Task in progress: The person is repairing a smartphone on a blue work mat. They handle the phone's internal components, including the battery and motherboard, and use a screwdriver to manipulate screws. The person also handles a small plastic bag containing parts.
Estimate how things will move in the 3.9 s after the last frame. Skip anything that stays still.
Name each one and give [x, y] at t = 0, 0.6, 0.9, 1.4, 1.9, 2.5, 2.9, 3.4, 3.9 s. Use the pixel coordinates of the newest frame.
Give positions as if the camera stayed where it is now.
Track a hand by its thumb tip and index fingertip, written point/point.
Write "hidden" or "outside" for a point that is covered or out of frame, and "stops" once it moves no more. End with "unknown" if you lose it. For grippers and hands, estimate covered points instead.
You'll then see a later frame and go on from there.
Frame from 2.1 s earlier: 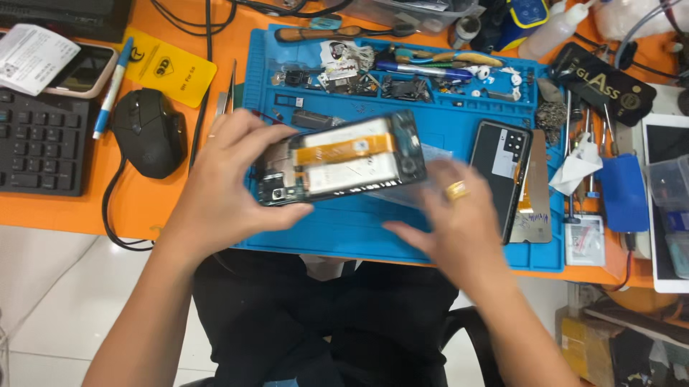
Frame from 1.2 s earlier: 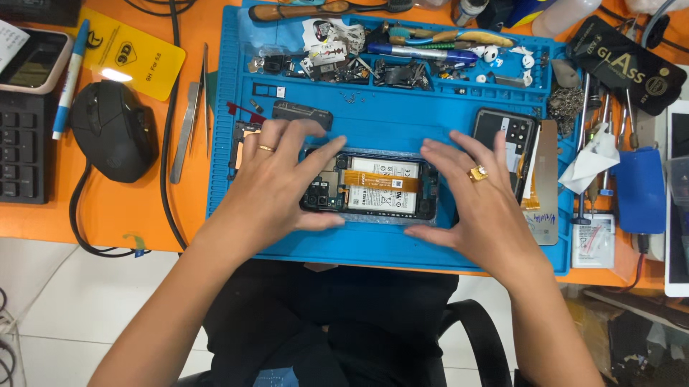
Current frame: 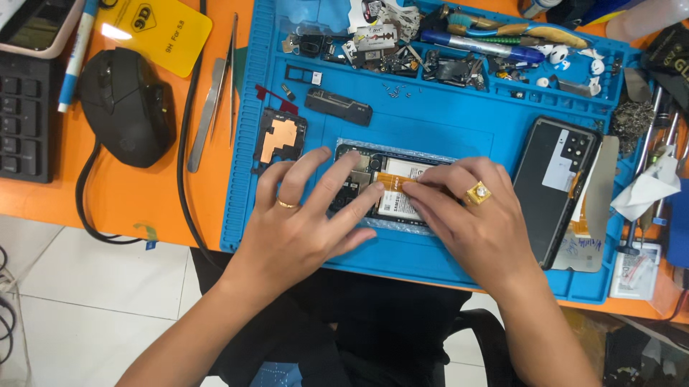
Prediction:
left hand: [382, 225]/[375, 185] [387, 228]/[373, 182] [390, 225]/[374, 181] [384, 223]/[372, 185] [384, 217]/[372, 185] [377, 212]/[370, 184] [373, 209]/[371, 183] [365, 204]/[371, 180] [383, 214]/[368, 177]
right hand: [408, 194]/[408, 182] [416, 200]/[405, 181] [414, 209]/[404, 183] [384, 222]/[377, 205] [384, 225]/[375, 208] [385, 224]/[378, 208] [385, 227]/[379, 209] [386, 215]/[379, 200] [388, 216]/[383, 204]

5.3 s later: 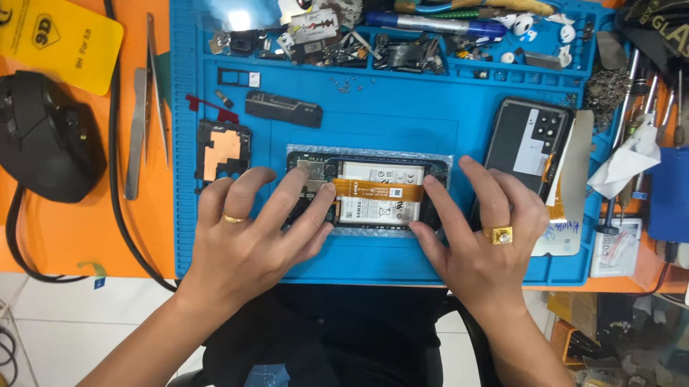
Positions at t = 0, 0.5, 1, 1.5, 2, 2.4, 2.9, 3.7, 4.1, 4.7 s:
right hand: [411, 223]/[426, 178] [415, 218]/[432, 181] [414, 215]/[429, 182] [413, 217]/[435, 182] [413, 219]/[424, 180] [413, 218]/[433, 182] [417, 219]/[433, 181] [427, 212]/[433, 177] stops

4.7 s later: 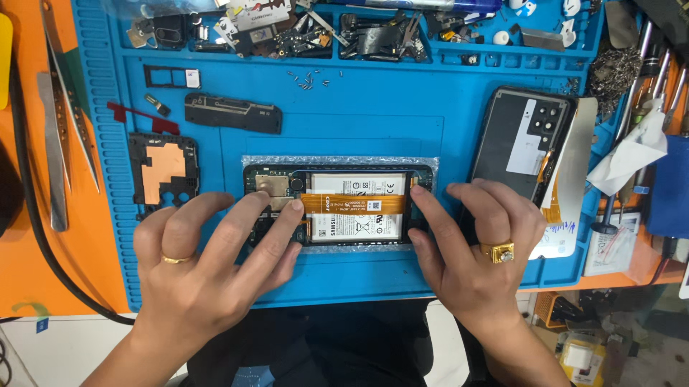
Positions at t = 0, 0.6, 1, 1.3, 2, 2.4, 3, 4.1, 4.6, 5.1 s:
opened smartphone with exposed battery: [338, 204] [338, 204] [338, 204] [338, 204] [338, 204] [338, 204] [345, 230] [389, 321] [365, 332] [365, 341]
left hand: [296, 238]/[291, 205] [293, 234]/[291, 206] [294, 229]/[287, 202] [292, 231]/[288, 205] [293, 232]/[286, 206] [294, 231]/[285, 209] [359, 249]/[357, 172] [341, 349]/[355, 301] [314, 361]/[328, 307] [319, 379]/[331, 318]
right hand: [413, 230]/[416, 189] [414, 233]/[420, 190] [410, 219]/[420, 174] [406, 233]/[416, 181] [417, 223]/[416, 183] [412, 212]/[421, 189] [399, 262]/[460, 208] [352, 296]/[381, 305] [330, 302]/[348, 314] [331, 304]/[345, 312]

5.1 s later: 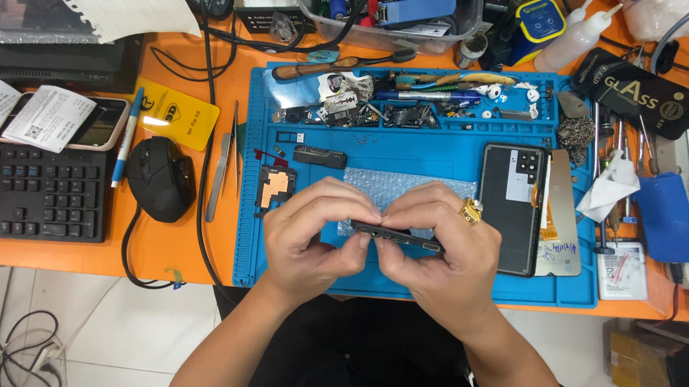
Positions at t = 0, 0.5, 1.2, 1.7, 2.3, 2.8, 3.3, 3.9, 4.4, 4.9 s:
opened smartphone with exposed battery: [396, 235] [404, 235] [404, 233] [416, 210] [365, 185] [377, 212] [394, 211] stops
left hand: [374, 231]/[379, 217] [376, 231]/[387, 218] [376, 228]/[387, 215] [411, 257]/[381, 158] [342, 227]/[342, 135] [350, 250]/[365, 162] [362, 234]/[349, 209] [379, 244]/[354, 198] [352, 231]/[345, 214] [365, 241]/[354, 215]
right hand: [379, 225]/[386, 222] [387, 226]/[396, 221] [385, 227]/[394, 220] [412, 204]/[427, 202] [426, 260]/[464, 142] [411, 267]/[440, 178] [368, 252]/[377, 210] [366, 256]/[379, 211] [364, 249]/[369, 214] [366, 247]/[371, 217]

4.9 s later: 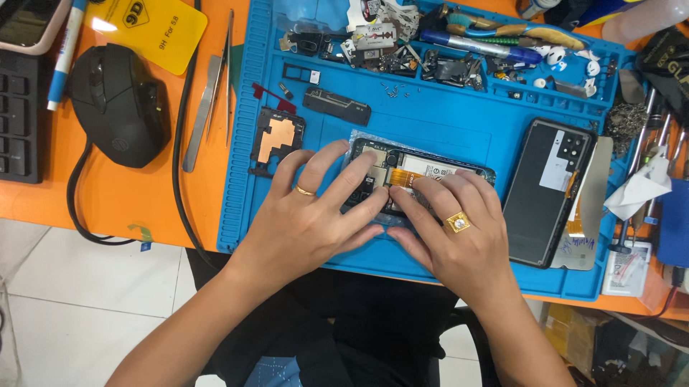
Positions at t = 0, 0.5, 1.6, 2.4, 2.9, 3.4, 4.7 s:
opened smartphone with exposed battery: [420, 184] [420, 184] [420, 184] [420, 184] [416, 192] [425, 208] [435, 201]
clear bubble wrap bag: [416, 186] [416, 186] [416, 186] [416, 186] [408, 192] [425, 205] [434, 203]
black phone back cover with white sticker: [547, 193] [547, 193] [544, 196] [575, 171] stops
small black speaker module: [337, 106] [337, 106] [337, 106] [341, 106] [330, 120] [309, 165] [354, 179]
left hand: [385, 217]/[380, 187] [390, 223]/[382, 189] [282, 197]/[299, 193] [333, 111]/[339, 85] [332, 137]/[332, 124] [315, 177]/[298, 137] [350, 220]/[367, 146]
right hand: [385, 224]/[395, 190] [423, 214]/[419, 200] [515, 239]/[615, 190] [495, 210]/[554, 166] [394, 231]/[411, 133] [440, 192]/[434, 182] [436, 251]/[444, 166]

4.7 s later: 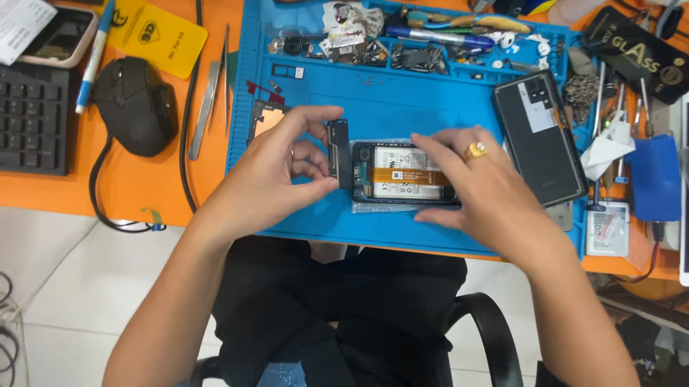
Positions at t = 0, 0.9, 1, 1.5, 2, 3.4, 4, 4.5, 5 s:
small black speaker module: [339, 154] [340, 160] [341, 156] [273, 143] [283, 183] [358, 166] stops
left hand: [335, 183]/[344, 117] [336, 159]/[346, 129] [338, 169]/[345, 120] [270, 150]/[259, 112] [282, 192]/[281, 152] [353, 202]/[361, 132] [355, 201]/[360, 132] stops
right hand: [421, 220]/[417, 137] [416, 208]/[404, 137] [416, 217]/[407, 133] [442, 228]/[432, 223] [414, 90]/[407, 83] [369, 199]/[380, 158] [367, 197]/[368, 159] [368, 195]/[362, 174] [371, 195]/[358, 174]

